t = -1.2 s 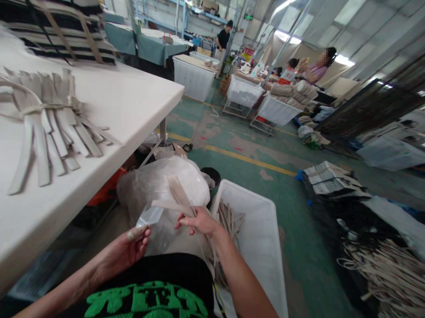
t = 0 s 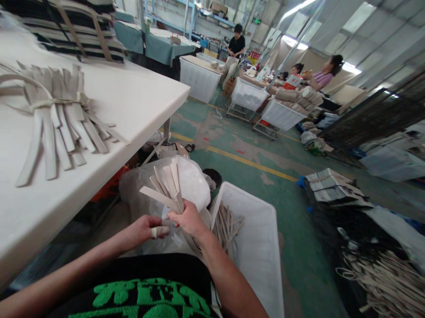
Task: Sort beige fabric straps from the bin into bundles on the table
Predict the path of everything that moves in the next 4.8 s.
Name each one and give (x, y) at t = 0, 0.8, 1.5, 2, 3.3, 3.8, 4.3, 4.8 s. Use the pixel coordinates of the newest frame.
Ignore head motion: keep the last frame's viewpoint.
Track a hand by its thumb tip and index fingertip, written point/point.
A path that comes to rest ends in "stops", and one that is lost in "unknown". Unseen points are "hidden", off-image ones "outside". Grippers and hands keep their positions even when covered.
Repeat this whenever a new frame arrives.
bunch of beige fabric straps: (173, 196) (207, 207) (199, 217) (195, 207) (196, 200) (197, 204) (196, 207) (193, 205)
left hand: (170, 233)/(168, 237) (154, 140)/(154, 148) (169, 203)/(167, 210) (183, 215)/(181, 220) (187, 211)/(185, 215) (186, 214)/(184, 221) (182, 205)/(183, 208) (174, 191)/(173, 190)
right hand: (169, 214)/(169, 209) (201, 217)/(200, 224) (193, 229)/(195, 232) (189, 220)/(190, 221) (188, 215)/(188, 218) (188, 218)/(187, 220) (186, 223)/(187, 225) unknown

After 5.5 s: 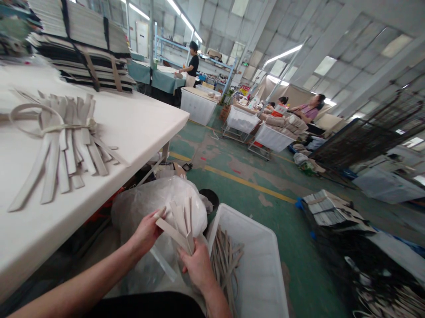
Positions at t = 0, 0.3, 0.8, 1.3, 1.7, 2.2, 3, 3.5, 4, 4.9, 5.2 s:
bunch of beige fabric straps: (183, 230) (184, 228) (188, 224) (182, 224) (180, 229) (179, 231) (173, 231) (176, 231) (177, 232) (200, 202) (223, 198)
left hand: (171, 213)/(169, 214) (172, 212)/(172, 213) (180, 238)/(177, 240) (177, 229)/(176, 235) (170, 223)/(170, 225) (171, 220)/(167, 229) (166, 226)/(164, 228) (169, 227)/(167, 230) (172, 226)/(170, 226) (198, 190)/(192, 187) (197, 186)/(193, 184)
right hand: (177, 246)/(178, 244) (173, 243)/(177, 243) (183, 248)/(182, 246) (175, 249)/(175, 247) (173, 253)/(172, 250) (174, 257)/(174, 252) (172, 259)/(169, 254) (172, 257)/(171, 254) (173, 257)/(172, 253) (192, 232)/(191, 228) (220, 221)/(218, 221)

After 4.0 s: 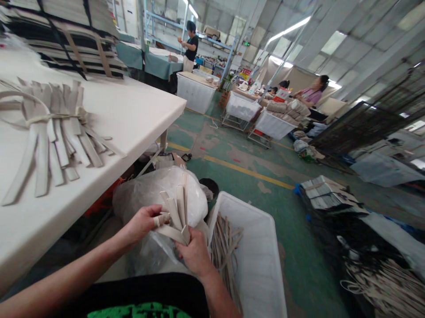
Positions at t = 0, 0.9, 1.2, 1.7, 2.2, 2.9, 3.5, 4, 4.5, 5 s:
bunch of beige fabric straps: (177, 219) (199, 190) (223, 186) (287, 207) (256, 255) (174, 221) (180, 194) (183, 185) (183, 179) (192, 209)
translucent plastic strip: hidden hidden hidden (169, 255) (168, 248) (174, 286) (182, 259) (184, 242) (183, 241) hidden
left hand: (172, 214)/(169, 214) (196, 178)/(189, 175) (195, 174)/(191, 172) (169, 249)/(163, 257) (169, 239)/(166, 244) (189, 272)/(187, 287) (180, 225)/(182, 220) (190, 241)/(190, 231) (192, 266)/(184, 275) (153, 206)/(154, 207)
right hand: (174, 242)/(173, 238) (192, 219)/(190, 215) (219, 208)/(218, 208) (270, 218)/(267, 221) (254, 270)/(251, 271) (169, 239)/(166, 235) (177, 219)/(177, 215) (181, 205)/(181, 202) (180, 198)/(180, 196) (185, 217)/(186, 225)

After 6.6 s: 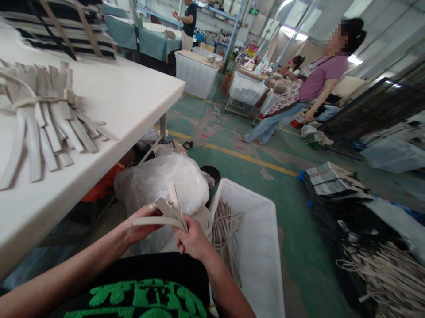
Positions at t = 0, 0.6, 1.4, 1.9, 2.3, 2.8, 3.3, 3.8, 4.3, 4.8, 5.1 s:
bunch of beige fabric straps: (174, 215) (180, 208) (209, 199) (180, 208) (178, 204) (178, 198) (180, 203) (178, 204) (177, 202) (190, 197) (173, 199)
right hand: (171, 229)/(172, 229) (170, 227)/(177, 212) (193, 202)/(192, 211) (173, 218)/(174, 220) (173, 216)/(173, 217) (173, 211)/(173, 214) (175, 215)/(175, 216) (174, 216)/(173, 216) (173, 215)/(173, 218) (178, 207)/(177, 211) (169, 212)/(172, 216)

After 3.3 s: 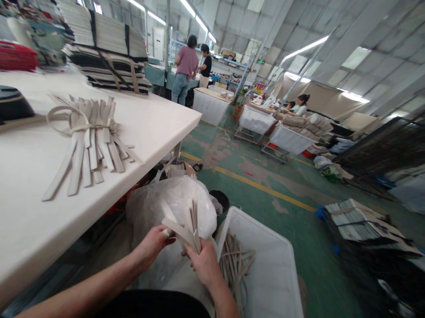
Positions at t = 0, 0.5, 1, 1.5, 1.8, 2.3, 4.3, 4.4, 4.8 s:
bunch of beige fabric straps: (190, 231) (188, 232) (187, 230) (201, 225) (185, 226) (196, 242) hidden (214, 264) (214, 222)
single beige fabric strap: hidden hidden hidden hidden hidden hidden (163, 263) (164, 261) (176, 237)
left hand: (180, 231)/(183, 236) (178, 229)/(182, 231) (182, 233)/(185, 241) (180, 233)/(180, 243) (182, 245)/(183, 257) (180, 236)/(177, 244) (164, 214)/(163, 221) (166, 207)/(167, 211) (186, 218)/(188, 213)
right hand: (184, 244)/(183, 245) (183, 246)/(182, 245) (183, 244)/(182, 248) (189, 235)/(186, 240) (180, 241)/(182, 245) (188, 252)/(188, 261) unknown

